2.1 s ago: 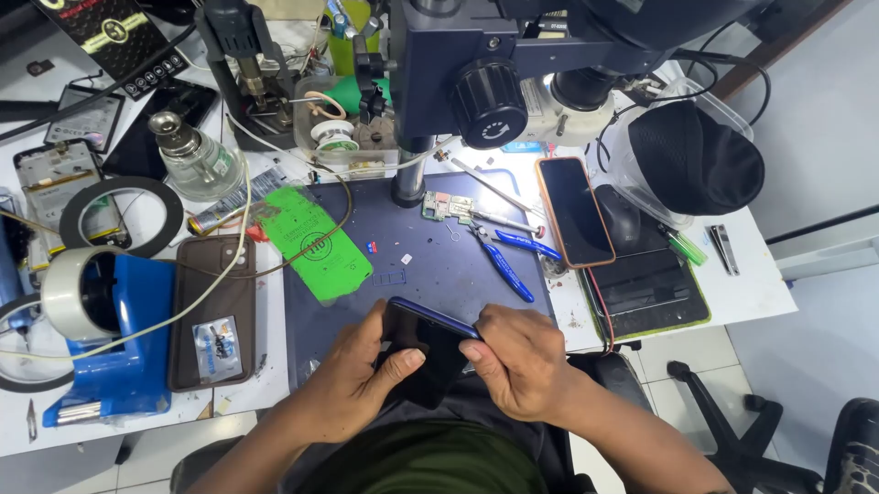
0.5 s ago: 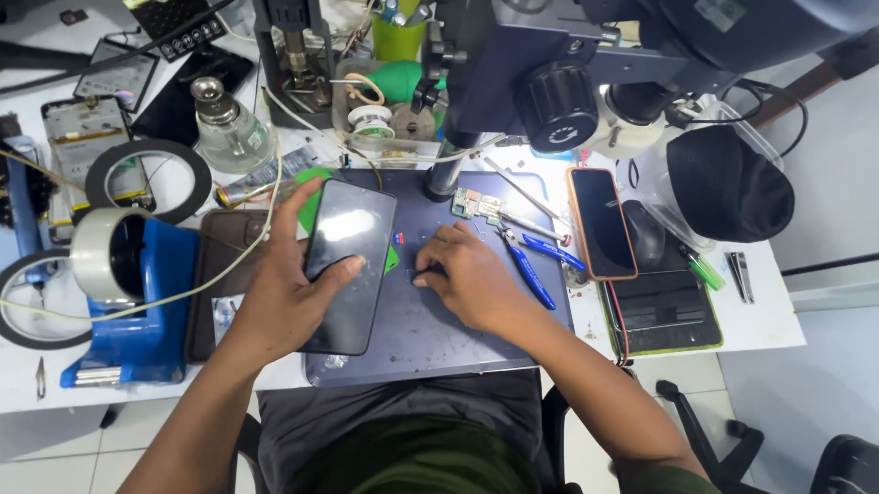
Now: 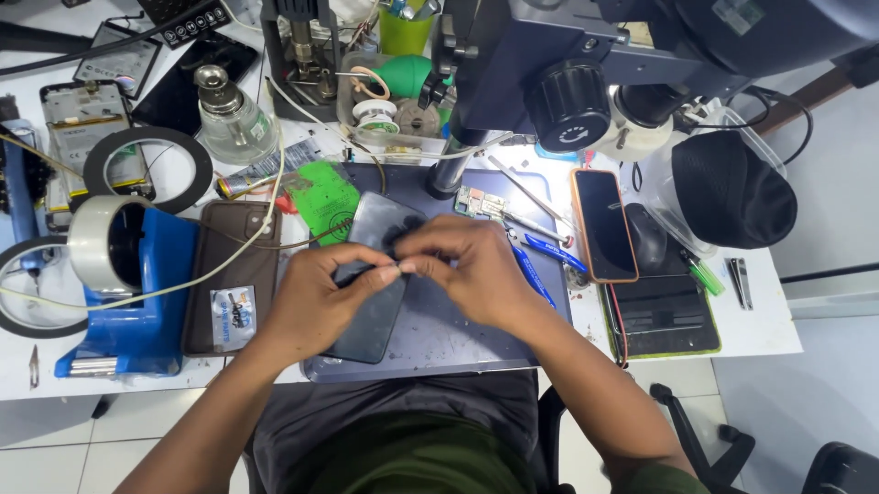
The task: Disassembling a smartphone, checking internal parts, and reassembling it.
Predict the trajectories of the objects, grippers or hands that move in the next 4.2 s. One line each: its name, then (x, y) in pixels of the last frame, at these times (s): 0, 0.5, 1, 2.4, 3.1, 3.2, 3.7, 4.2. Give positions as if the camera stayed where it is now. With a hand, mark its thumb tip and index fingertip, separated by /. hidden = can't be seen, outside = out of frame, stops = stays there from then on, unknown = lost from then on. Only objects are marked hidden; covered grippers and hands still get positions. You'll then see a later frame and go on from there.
blue smartphone: (368, 279) (331, 249) (379, 265) (387, 271) stops
blue SIM tray: (400, 266) (368, 221) (405, 239) (412, 255) (411, 255) (412, 256) (413, 256) (411, 275)
red and blue memory card: (408, 237) (410, 237) (413, 236) (415, 240) (412, 240) (411, 242) (413, 245) (409, 276)
left hand: (393, 270)/(395, 263) (357, 230)/(355, 233) (400, 249)/(397, 252) (412, 272)/(400, 263) (412, 276)/(399, 266) (414, 276)/(401, 266) (414, 278)/(401, 268) (409, 269)/(405, 274)
right hand: (398, 258)/(394, 252) (409, 244)/(405, 234) (415, 241)/(419, 230) (414, 249)/(412, 233) (412, 250)/(408, 232) (412, 249)/(406, 235) (412, 256)/(408, 239) (416, 284)/(407, 254)

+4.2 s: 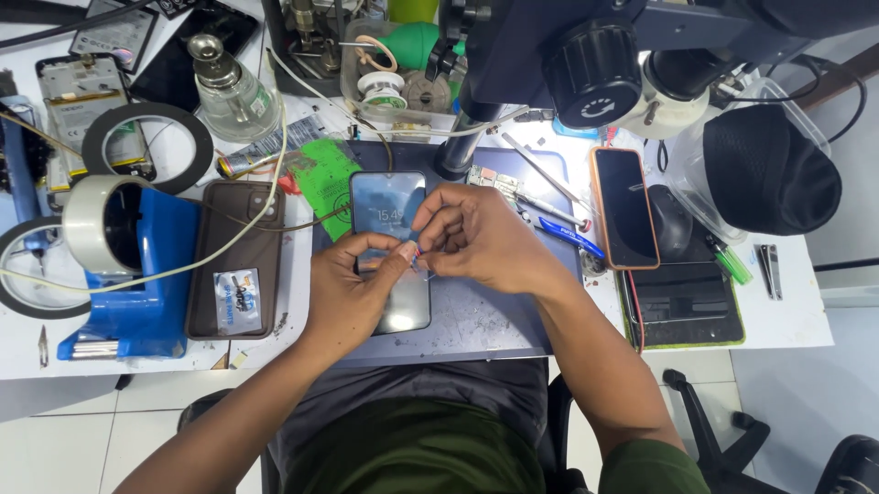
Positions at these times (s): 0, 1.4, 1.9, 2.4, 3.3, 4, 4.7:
blue smartphone: (390, 252) (391, 247) (381, 243) (377, 241) (377, 242) (407, 264) (406, 265)
blue SIM tray: (416, 257) (413, 243) (408, 231) (406, 229) (407, 235) (427, 261) (426, 261)
red and blue memory card: (415, 258) (413, 242) (398, 230) (397, 228) (401, 233) (424, 257) (423, 257)
white nano SIM card: hidden hidden (442, 240) (433, 238) (414, 233) hidden hidden
left hand: (415, 250)/(411, 256) (401, 239)/(405, 249) (389, 237)/(395, 248) (384, 229)/(389, 240) (388, 233)/(394, 243) (422, 261)/(419, 265) (421, 263)/(419, 269)
right hand: (421, 266)/(413, 235) (419, 232)/(410, 226) (454, 241)/(448, 238) (454, 248)/(446, 246) (410, 236)/(409, 224) (433, 266)/(415, 248) (426, 273)/(416, 251)

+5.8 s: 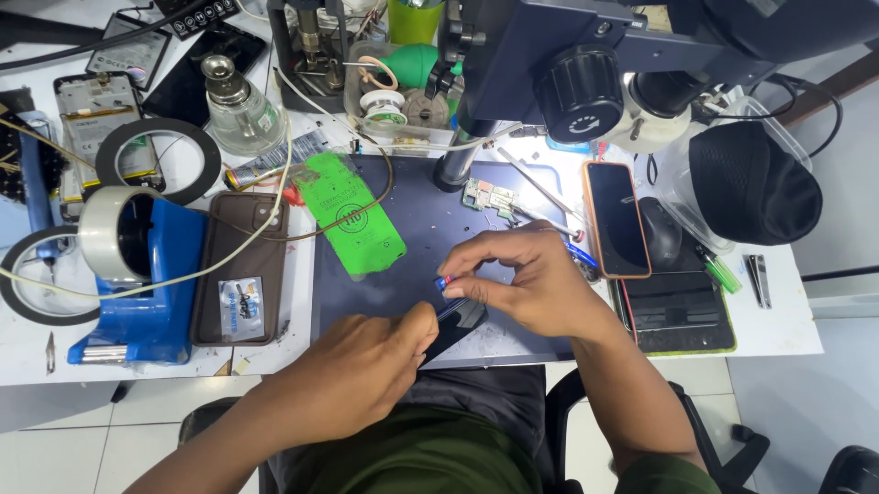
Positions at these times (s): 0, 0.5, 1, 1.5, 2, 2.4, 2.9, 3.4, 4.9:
blue smartphone: (445, 329) (440, 333) (439, 337) (434, 335) (423, 337) (403, 269) (378, 246) stops
left hand: (409, 358)/(409, 356) (414, 356)/(403, 351) (417, 360)/(402, 347) (419, 348)/(395, 329) (405, 315)/(426, 285) (362, 216)/(448, 262) (321, 202)/(422, 235) (325, 200)/(423, 232) (337, 204)/(426, 230)
right hand: (446, 292)/(445, 272) (449, 294)/(446, 272) (446, 300)/(446, 281) (461, 308)/(453, 293) (462, 280)/(462, 265) (501, 216)/(504, 203) (446, 269)/(449, 270) stops

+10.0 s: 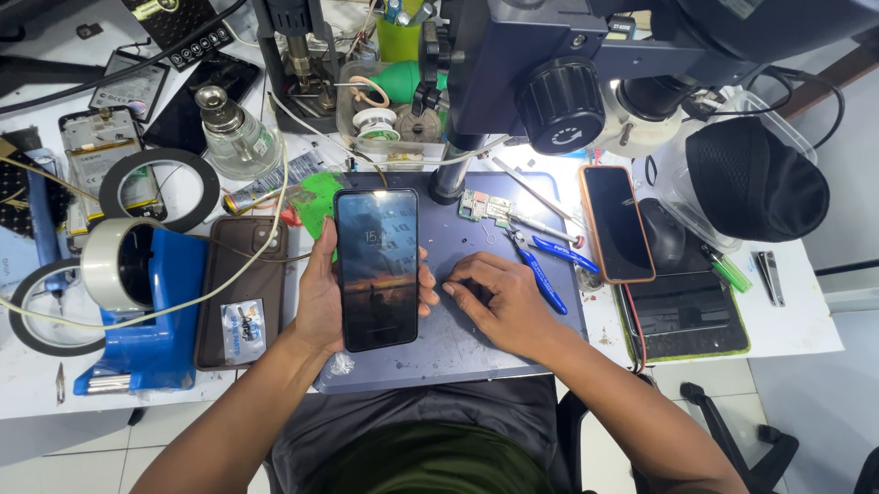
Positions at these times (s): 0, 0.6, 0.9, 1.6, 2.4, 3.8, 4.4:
blue smartphone: (378, 269) (377, 268) (378, 268) (376, 266) (376, 267) (387, 296) (446, 305)
left hand: (328, 223)/(427, 253) (327, 222)/(426, 251) (329, 222)/(426, 252) (323, 222)/(416, 253) (329, 222)/(417, 245) (388, 303)/(424, 294) (390, 350)/(432, 284)
right hand: (448, 283)/(449, 282) (448, 282)/(449, 281) (447, 280)/(448, 282) (447, 282)/(448, 283) (447, 282)/(448, 283) (485, 264)/(479, 249) (484, 291)/(490, 276)

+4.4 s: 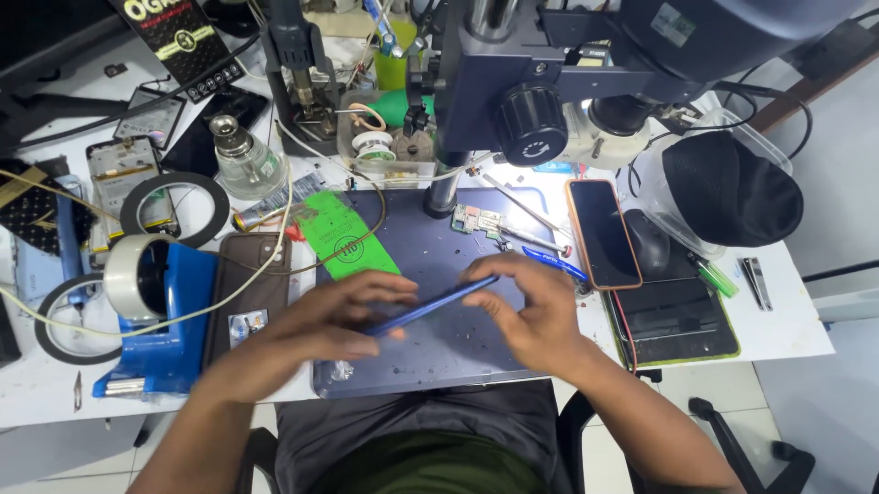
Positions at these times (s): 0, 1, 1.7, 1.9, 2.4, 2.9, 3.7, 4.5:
blue smartphone: (429, 307) (448, 331) (425, 299) (421, 300) (422, 306) (432, 299) (422, 289) (437, 297)
left hand: (374, 348)/(416, 290) (441, 348)/(424, 304) (397, 298)/(401, 295) (404, 304)/(397, 286) (401, 318)/(407, 302) (414, 315)/(397, 295) (411, 306)/(390, 283) (434, 341)/(409, 269)
right hand: (464, 295)/(469, 280) (481, 347)/(473, 319) (461, 299)/(456, 281) (468, 300)/(461, 285) (448, 334)/(460, 280) (493, 300)/(501, 281) (471, 290)/(471, 275) (478, 301)/(492, 278)

